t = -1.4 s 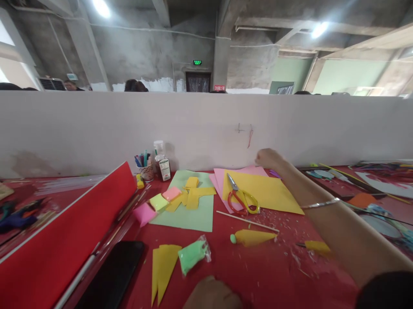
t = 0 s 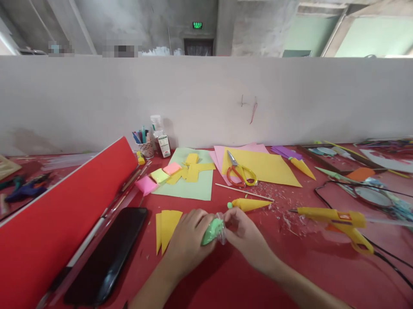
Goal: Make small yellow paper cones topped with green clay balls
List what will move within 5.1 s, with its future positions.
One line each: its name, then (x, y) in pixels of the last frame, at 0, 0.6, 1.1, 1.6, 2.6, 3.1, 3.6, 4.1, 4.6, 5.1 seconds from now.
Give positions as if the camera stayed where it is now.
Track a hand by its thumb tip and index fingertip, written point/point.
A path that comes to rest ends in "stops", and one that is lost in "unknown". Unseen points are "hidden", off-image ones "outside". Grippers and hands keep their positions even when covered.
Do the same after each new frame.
green clay packet: (213, 230) (212, 231) (210, 228) (194, 217) (194, 217) (195, 218) (195, 218) (198, 219) stops
yellow paper cone with green clay top: (248, 204) (248, 204) (248, 204) (248, 204) (248, 204) (248, 204) (248, 204) (248, 204) (248, 204) (240, 206)
tiny green clay ball: hidden hidden hidden (225, 229) (231, 216) hidden hidden hidden hidden hidden
left hand: (211, 232)/(215, 222) (216, 235)/(217, 226) (209, 231)/(213, 224) (193, 220)/(192, 212) (191, 220)/(190, 211) (193, 220)/(192, 213) (194, 222)/(194, 213) (194, 224)/(197, 212) stops
right hand: (220, 231)/(227, 226) (222, 230)/(217, 230) (234, 210)/(236, 216) (224, 222)/(228, 223) (229, 214)/(223, 210) (233, 208)/(230, 209) (230, 213)/(228, 205) (231, 207)/(232, 216) (243, 199)/(239, 201) (245, 202)/(243, 207)

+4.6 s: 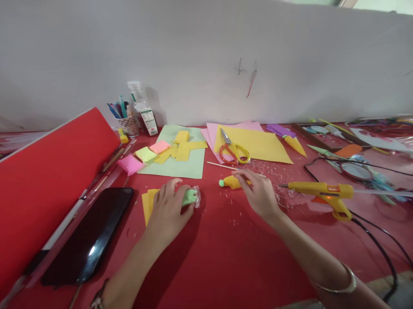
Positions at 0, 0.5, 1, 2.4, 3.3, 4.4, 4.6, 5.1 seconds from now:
yellow paper cone with green clay top: (235, 182) (233, 182) (222, 196) (209, 203) (207, 202) (205, 203) (202, 199) (219, 193)
tiny green clay ball: hidden hidden hidden hidden (216, 207) (216, 206) (212, 203) (226, 184)
left hand: (187, 201)/(189, 191) (188, 201)/(189, 190) (213, 209)/(212, 195) (213, 213)/(212, 195) (210, 211)/(208, 193) (210, 209)/(207, 192) (208, 205)/(208, 195) (199, 197)/(197, 181)
right hand: (237, 176)/(232, 178) (238, 178)/(236, 183) (222, 183)/(220, 196) (219, 208)/(219, 210) (220, 207)/(213, 207) (223, 208)/(218, 203) (216, 210)/(215, 189) (215, 202)/(214, 195)

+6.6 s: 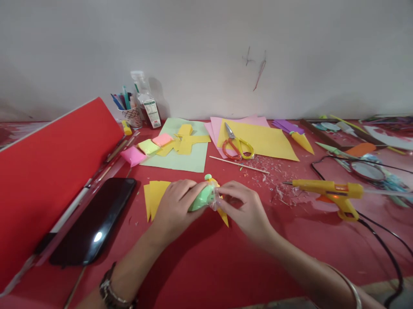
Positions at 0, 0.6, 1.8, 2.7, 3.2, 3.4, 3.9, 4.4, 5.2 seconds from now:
green clay packet: (203, 197) (199, 192) (179, 181) stops
yellow paper cone with green clay top: (220, 206) (220, 206) (203, 191) (207, 186) (205, 184) (205, 184) (210, 188) stops
tiny green clay ball: hidden (235, 180) hidden hidden (233, 181) (231, 183) (227, 187) stops
left hand: (208, 200)/(207, 185) (201, 192)/(202, 179) (206, 204)/(207, 203) (203, 196)/(195, 198) (205, 193)/(205, 197) (207, 193)/(208, 197) (210, 199)/(212, 199) (213, 202)/(211, 206) (213, 201)/(208, 209)
right hand: (216, 199)/(210, 196) (236, 180)/(233, 185) (230, 179)/(233, 194) (232, 179)/(232, 183) (229, 183)/(229, 180) (229, 184)/(229, 182) (227, 191)/(230, 190) (230, 188)/(225, 189) (232, 192)/(235, 179)

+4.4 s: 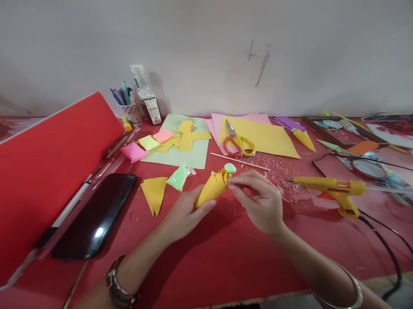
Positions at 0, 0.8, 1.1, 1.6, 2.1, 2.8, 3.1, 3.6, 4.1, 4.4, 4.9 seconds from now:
green clay packet: (180, 178) (180, 178) (180, 178) (185, 172) (196, 180) (210, 192) (210, 192) (208, 188) (183, 175) stops
yellow paper cone with green clay top: (213, 187) (212, 186) (218, 188) (233, 176) (226, 192) stops
left hand: (215, 199)/(212, 202) (214, 197)/(210, 205) (216, 201)/(208, 220) (194, 184)/(195, 182) (195, 185)/(194, 168) (210, 198)/(212, 181) (208, 196)/(210, 181) (208, 193)/(208, 179) (182, 177)/(182, 165) stops
right hand: (232, 185)/(227, 185) (234, 188)/(237, 175) (215, 206)/(213, 190) (225, 182)/(227, 182) (233, 176)/(233, 178) (222, 197)/(219, 198) (220, 196)/(216, 192) (223, 191)/(223, 198) (231, 180)/(233, 183) (223, 188)/(222, 177) (229, 179)/(235, 193)

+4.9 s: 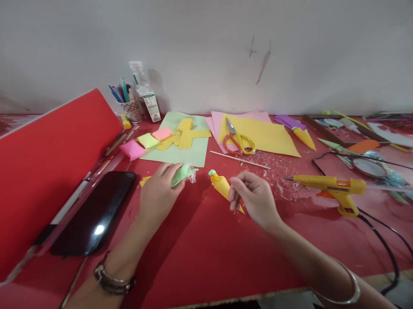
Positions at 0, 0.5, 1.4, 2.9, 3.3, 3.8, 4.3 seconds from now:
green clay packet: (184, 173) (184, 174) (184, 174) (185, 171) (178, 180) stops
yellow paper cone with green clay top: (224, 189) (224, 189) (224, 189) (224, 189) (217, 194) (211, 180) (196, 185)
left hand: (180, 177)/(181, 165) (182, 178)/(182, 166) (184, 178)/(184, 166) (194, 184)/(198, 178) (210, 203)/(215, 191) (217, 197)/(208, 187) (205, 189)/(195, 170)
right hand: (228, 177)/(234, 191) (232, 175)/(227, 170) (231, 175)/(223, 171) (234, 178)/(225, 178) (221, 187)/(214, 181) (220, 189)/(215, 169) (229, 182)/(219, 175)

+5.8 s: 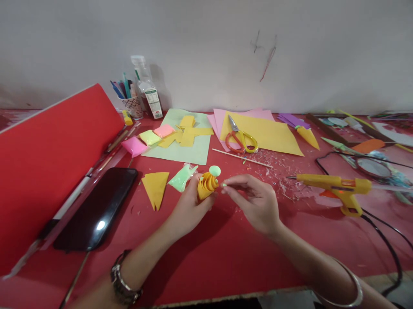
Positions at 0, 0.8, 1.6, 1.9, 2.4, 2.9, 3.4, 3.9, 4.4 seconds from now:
tiny green clay ball: hidden (207, 181) (207, 182) (207, 182) (197, 185) (201, 187) (202, 191) stops
tiny green clay ball: (222, 185) hidden (219, 192) (218, 192) (211, 192) hidden hidden hidden hidden
left hand: (216, 192)/(212, 187) (219, 196)/(217, 188) (220, 197)/(219, 189) (220, 198)/(219, 191) (205, 189)/(206, 185) (207, 189)/(209, 184) (206, 188)/(207, 184) (209, 192)/(212, 186) (209, 193)/(214, 185)
right hand: (226, 188)/(225, 187) (221, 194)/(220, 197) (223, 193)/(220, 194) (222, 193)/(221, 197) (222, 212)/(216, 208) (222, 211)/(215, 203) (221, 209)/(213, 199) (220, 195)/(216, 197) (220, 198)/(217, 201)

